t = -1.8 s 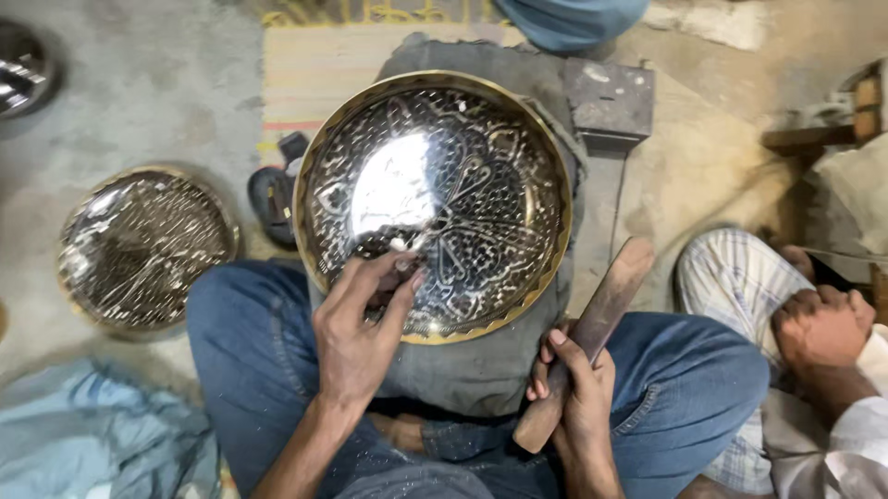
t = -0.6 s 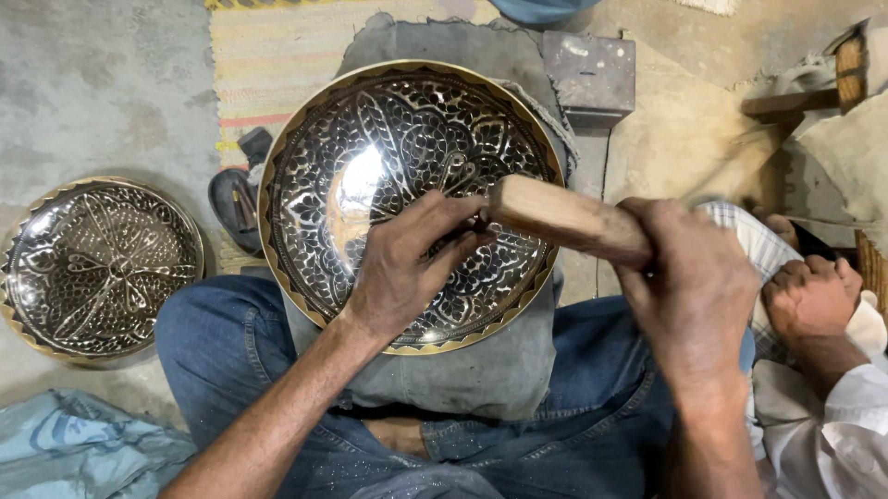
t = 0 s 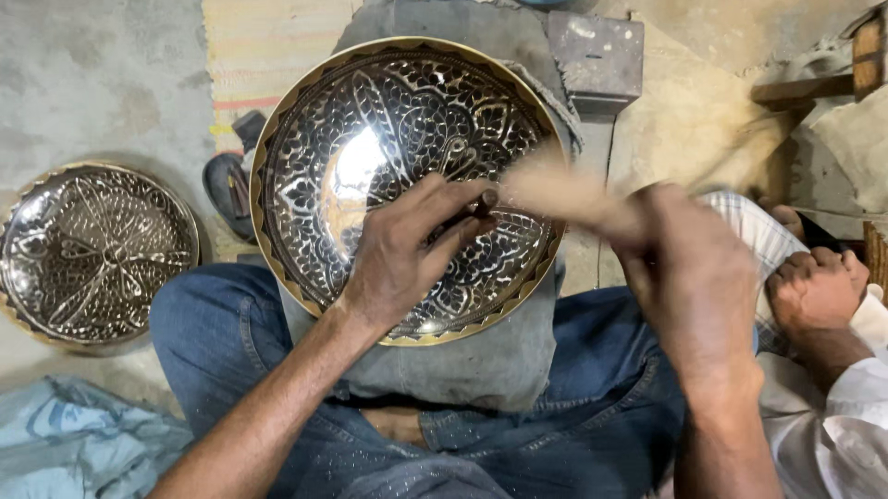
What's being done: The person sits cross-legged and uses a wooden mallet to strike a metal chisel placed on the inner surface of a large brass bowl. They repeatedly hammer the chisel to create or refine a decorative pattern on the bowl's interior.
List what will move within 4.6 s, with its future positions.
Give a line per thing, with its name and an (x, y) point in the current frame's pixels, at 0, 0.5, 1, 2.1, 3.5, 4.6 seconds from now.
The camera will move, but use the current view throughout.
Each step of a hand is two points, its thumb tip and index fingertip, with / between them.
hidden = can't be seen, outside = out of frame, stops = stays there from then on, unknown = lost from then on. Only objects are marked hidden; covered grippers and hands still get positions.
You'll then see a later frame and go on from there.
large engraved brass bowl: (408, 191) (408, 191) (428, 182) (456, 161) stops
wooden mallet: (597, 208) (592, 221) (602, 286) (547, 276) (608, 228) (593, 239)
small metal chisel: (484, 202) (489, 205) (379, 266) (454, 266) (470, 242) (476, 244)
left hand: (482, 228)/(490, 191) (491, 226)/(505, 186) (411, 272)/(397, 234) (458, 283)/(459, 248) (467, 270)/(463, 233) (472, 270)/(477, 238)
right hand: (622, 245)/(646, 205) (625, 249)/(646, 219) (565, 320)/(585, 285) (587, 325)/(593, 264) (610, 280)/(643, 243) (622, 288)/(646, 249)

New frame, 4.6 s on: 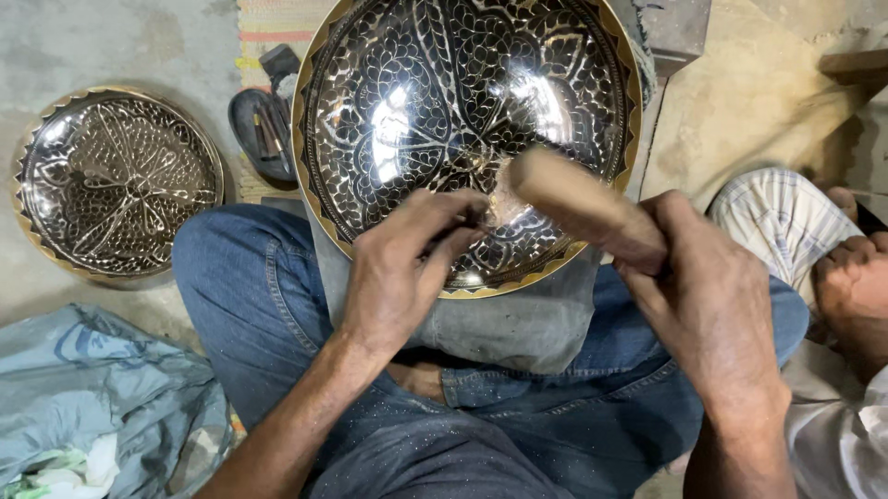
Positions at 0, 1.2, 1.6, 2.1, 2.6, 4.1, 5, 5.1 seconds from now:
wooden mallet: (599, 215) (576, 194) (626, 155) (639, 160) (603, 184) (601, 206) (598, 224) (600, 217)
small metal chisel: (479, 212) (454, 209) (463, 199) (465, 197) (468, 197) (475, 198) (483, 199) (482, 201)
left hand: (473, 238)/(480, 206) (461, 225)/(455, 187) (468, 222)/(456, 186) (466, 222)/(458, 186) (469, 222)/(462, 186) (465, 225)/(468, 179) (475, 230)/(476, 181) (471, 229)/(475, 180)
right hand: (624, 266)/(653, 228) (624, 218)/(654, 204) (640, 212)/(683, 170) (644, 223)/(681, 176) (632, 243)/(664, 183) (628, 268)/(655, 214) (639, 276)/(669, 228) (633, 276)/(662, 230)

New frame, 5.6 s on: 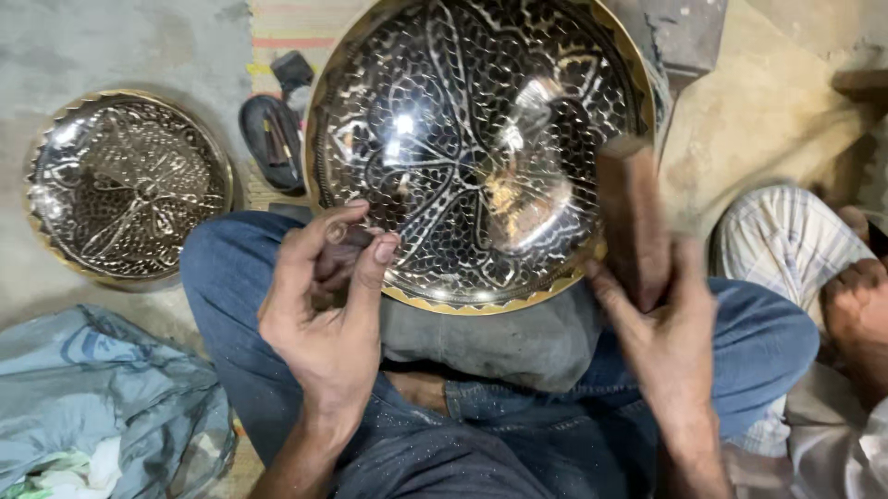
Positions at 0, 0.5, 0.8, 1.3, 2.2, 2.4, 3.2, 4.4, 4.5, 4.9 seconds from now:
wooden mallet: (634, 225) (661, 203) (614, 230) (604, 225) (623, 208) (622, 203) (614, 240) (621, 218) (616, 244) (620, 245)
small metal chisel: (337, 243) (474, 225) (483, 228) (486, 234) (493, 229) (495, 229) (491, 237) (504, 238) stops
left hand: (389, 247)/(362, 216) (478, 251)/(472, 217) (483, 253)/(478, 223) (487, 254)/(485, 218) (495, 255)/(488, 219) (494, 257)/(488, 221) (491, 263)/(488, 220) (501, 263)/(497, 227) stops
right hand: (594, 270)/(644, 252) (621, 247)/(671, 230) (646, 288)/(665, 214) (658, 263)/(669, 204) (671, 257)/(701, 226) (665, 254)/(700, 223) (674, 251)/(685, 226) (662, 275)/(694, 232) (669, 266)/(686, 231) (678, 272)/(691, 231)

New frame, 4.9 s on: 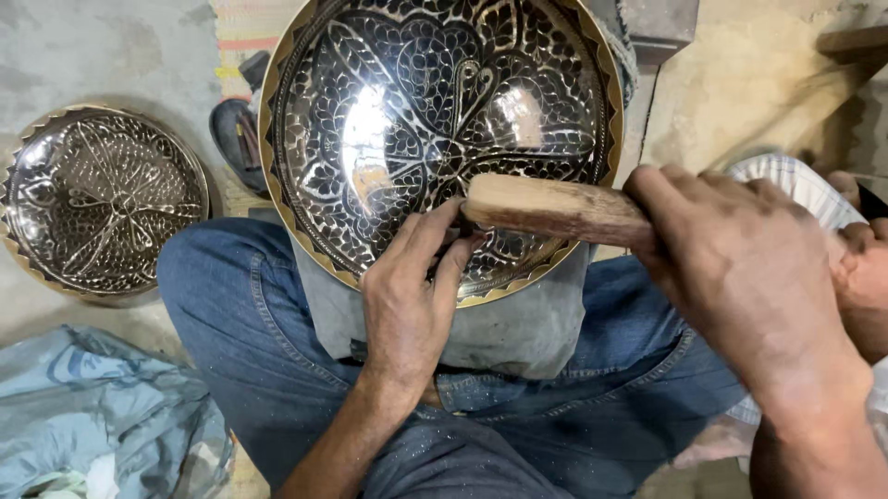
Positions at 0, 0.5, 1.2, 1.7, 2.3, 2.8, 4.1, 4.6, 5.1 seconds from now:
wooden mallet: (583, 213) (582, 214) (585, 220) (609, 186) (581, 222) (583, 223) (594, 172) (619, 145) (588, 176)
right hand: (644, 237)/(652, 192) (637, 235)/(653, 198) (639, 244)/(653, 201) (637, 243)/(663, 197) (641, 237)/(649, 202) (634, 237)/(646, 208) (631, 240)/(655, 177) (623, 218)/(660, 184) (627, 246)/(655, 202)

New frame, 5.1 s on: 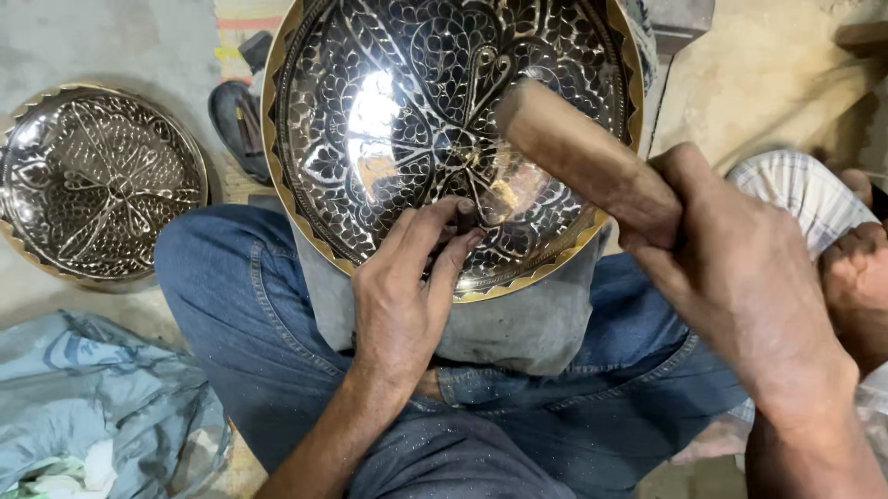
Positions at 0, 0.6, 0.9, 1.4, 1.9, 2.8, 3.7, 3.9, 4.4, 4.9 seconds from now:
wooden mallet: (602, 169) (588, 191) (576, 222) (616, 194) (646, 165) (616, 228) (601, 226) (599, 226) (614, 218) (647, 194)
small metal chisel: (463, 213) (465, 214) (463, 219) (432, 231) (501, 207) stops
left hand: (466, 241)/(455, 204) (464, 240)/(453, 201) (455, 242)/(454, 200) (459, 239)/(449, 208) (513, 235)/(511, 198) (505, 246)/(514, 206) (503, 244)/(509, 197) (501, 244)/(508, 198) (503, 247)/(509, 205) (498, 246)/(502, 208)
right hand: (641, 245)/(673, 199) (625, 257)/(651, 219) (630, 252)/(651, 216) (620, 253)/(651, 203) (601, 215)/(642, 211) (650, 268)/(667, 215) (634, 260)/(661, 230) (634, 264)/(659, 232) (648, 264)/(671, 222) (638, 250)/(673, 220)

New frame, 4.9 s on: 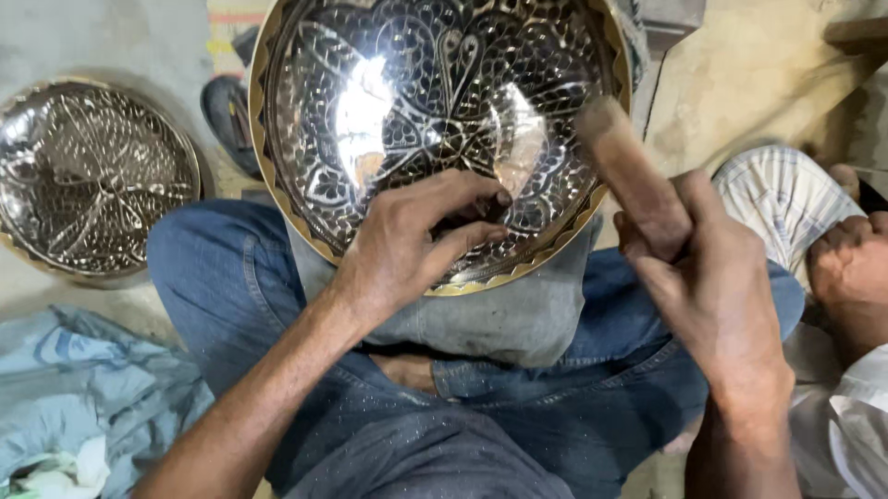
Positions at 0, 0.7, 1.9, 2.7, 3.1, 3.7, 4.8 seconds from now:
wooden mallet: (638, 183) (589, 214) (605, 204) (622, 192) (601, 209) (577, 224) (571, 228)
small metal chisel: (495, 204) (490, 204) (493, 201) (490, 204) (487, 207) (480, 214) (474, 217)
left hand: (490, 236)/(494, 198) (491, 236)/(497, 195) (490, 236)/(496, 192) (482, 239)/(487, 198) (482, 242)/(487, 203) (478, 244)/(487, 204) (470, 246)/(477, 207)
right hand: (629, 239)/(664, 210) (626, 256)/(652, 219) (631, 254)/(653, 207) (614, 251)/(647, 210) (626, 251)/(646, 210) (618, 253)/(638, 228) (615, 263)/(634, 231)

